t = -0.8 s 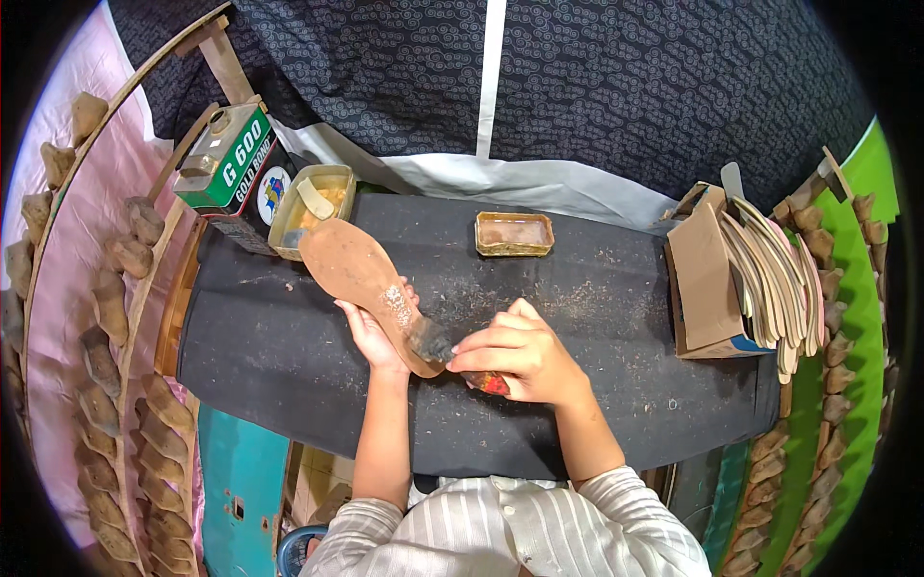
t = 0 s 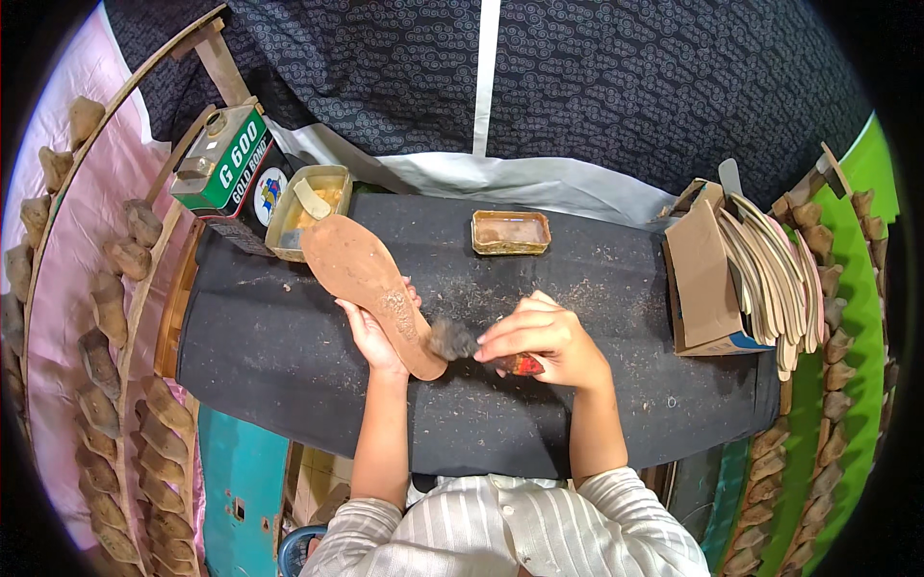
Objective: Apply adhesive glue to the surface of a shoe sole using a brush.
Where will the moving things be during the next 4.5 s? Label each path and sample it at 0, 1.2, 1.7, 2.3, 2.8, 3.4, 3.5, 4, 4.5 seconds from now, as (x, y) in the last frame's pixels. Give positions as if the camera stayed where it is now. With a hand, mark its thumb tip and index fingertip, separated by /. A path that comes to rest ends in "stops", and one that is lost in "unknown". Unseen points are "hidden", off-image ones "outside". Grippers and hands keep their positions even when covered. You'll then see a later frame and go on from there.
brown shoe sole: (372, 288) (411, 288) (396, 286) (384, 286) (389, 286) (394, 285) (397, 285) (426, 303) (427, 438)
red-handled glue brush: (485, 351) (473, 313) (486, 332) (535, 299) (523, 236) (532, 241) stops
left hand: (333, 301)/(380, 268) (366, 295)/(412, 267) (351, 299)/(400, 270) (344, 298)/(398, 272) (347, 298)/(401, 270) (350, 296)/(409, 269) (353, 297)/(416, 270) (396, 330)/(405, 292) (432, 471)/(358, 455)
right hand: (509, 358)/(482, 358) (486, 347)/(483, 326) (516, 348)/(486, 348) (558, 316)/(540, 302) (543, 246)/(529, 228) (550, 276)/(563, 243) (560, 283)/(573, 257) (460, 389)/(482, 322) (496, 481)/(495, 430)

